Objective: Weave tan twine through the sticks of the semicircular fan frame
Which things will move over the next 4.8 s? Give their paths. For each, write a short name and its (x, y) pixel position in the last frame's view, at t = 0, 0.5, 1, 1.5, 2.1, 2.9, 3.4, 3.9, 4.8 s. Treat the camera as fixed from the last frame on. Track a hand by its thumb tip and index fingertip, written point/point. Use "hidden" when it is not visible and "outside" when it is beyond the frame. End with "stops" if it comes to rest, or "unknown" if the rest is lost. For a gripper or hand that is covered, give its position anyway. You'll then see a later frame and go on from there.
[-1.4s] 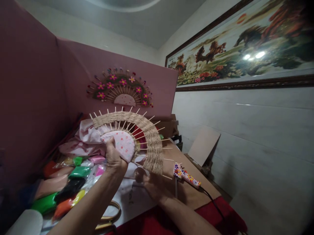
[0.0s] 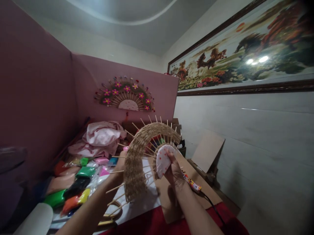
semicircular woven fan frame: (147, 157) (143, 165) (150, 164) (147, 167) (144, 170) (148, 166) (151, 164) (153, 159) (160, 151)
tan twine strand: hidden (117, 156) (126, 156) (123, 155) (121, 159) (126, 157) (127, 158) (129, 159) (133, 158)
left hand: (138, 150)/(140, 148) (130, 154)/(127, 155) (131, 158)/(132, 157) (126, 156)/(127, 154) (125, 158)/(123, 160) (128, 160)/(128, 161) (129, 161)/(130, 161) (132, 163)/(132, 158) (133, 163)/(135, 163)
right hand: (167, 152)/(165, 150) (160, 156)/(159, 155) (164, 154)/(163, 154) (162, 155)/(161, 155) (159, 158)/(157, 158) unknown

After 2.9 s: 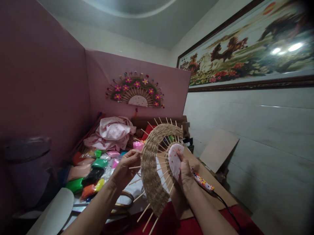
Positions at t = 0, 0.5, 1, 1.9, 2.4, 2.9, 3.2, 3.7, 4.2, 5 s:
semicircular woven fan frame: (159, 162) (161, 159) (163, 155) (170, 147) (173, 146) (174, 146) (175, 146) (177, 144) stops
tan twine strand: (138, 151) (139, 153) (140, 153) (144, 153) (148, 153) (147, 155) (150, 156) (149, 157) (151, 159) (150, 162)
left hand: (140, 154)/(139, 155) (141, 156)/(142, 155) (144, 158)/(144, 153) (145, 158)/(146, 158) (147, 160)/(150, 159) (143, 153)/(147, 164) (149, 159)/(151, 161) (148, 161)/(151, 161) (149, 164)/(151, 164) (145, 155)/(157, 161)

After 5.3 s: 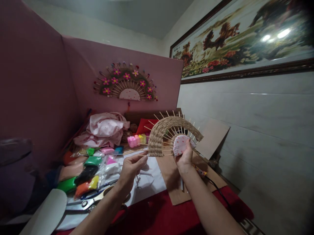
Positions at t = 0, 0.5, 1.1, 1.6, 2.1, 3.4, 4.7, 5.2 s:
semicircular woven fan frame: (173, 134) (175, 134) (177, 133) (176, 134) (175, 134) (169, 137) (165, 138) (168, 136)
tan twine strand: (146, 155) (144, 153) (142, 153) (145, 156) (146, 155) (138, 153) (139, 153) (141, 156)
left hand: (148, 156)/(150, 160) (145, 155)/(146, 155) (140, 157)/(141, 155) (144, 160)/(146, 162) (145, 160)/(147, 161) (138, 154)/(137, 156) (141, 152)/(139, 154) (146, 158)/(144, 156)
right hand: (189, 139)/(182, 138) (191, 138)/(184, 138) (192, 137)/(185, 136) (190, 138)/(184, 137) (190, 139)/(183, 138) (182, 140)/(179, 140) (180, 139)/(177, 139) (182, 139)/(179, 140)

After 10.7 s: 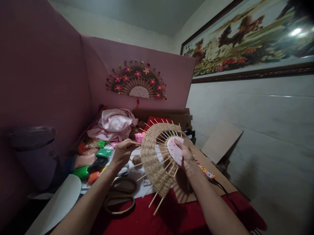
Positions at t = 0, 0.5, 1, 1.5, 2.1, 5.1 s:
semicircular woven fan frame: hidden hidden hidden (160, 159) (161, 162) (177, 130)
left hand: (138, 145)/(140, 145) (135, 144)/(132, 145) (136, 145)/(135, 146) (140, 147)/(139, 147) (136, 144)/(135, 145) (139, 153)/(141, 150)

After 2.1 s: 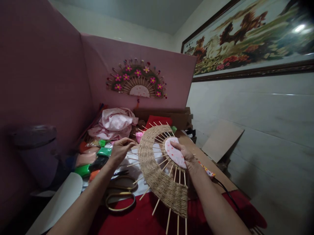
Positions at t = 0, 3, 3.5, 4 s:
semicircular woven fan frame: (161, 161) (177, 129) (189, 126) (188, 126)
tan twine strand: (135, 143) (142, 146) (127, 137) (145, 153)
left hand: (136, 143)/(136, 144) (139, 151)/(141, 149) (110, 136)/(114, 137) (124, 148)/(128, 139)
right hand: (170, 144)/(166, 145) (191, 135)/(182, 132) (203, 136)/(195, 131) (201, 136)/(193, 132)

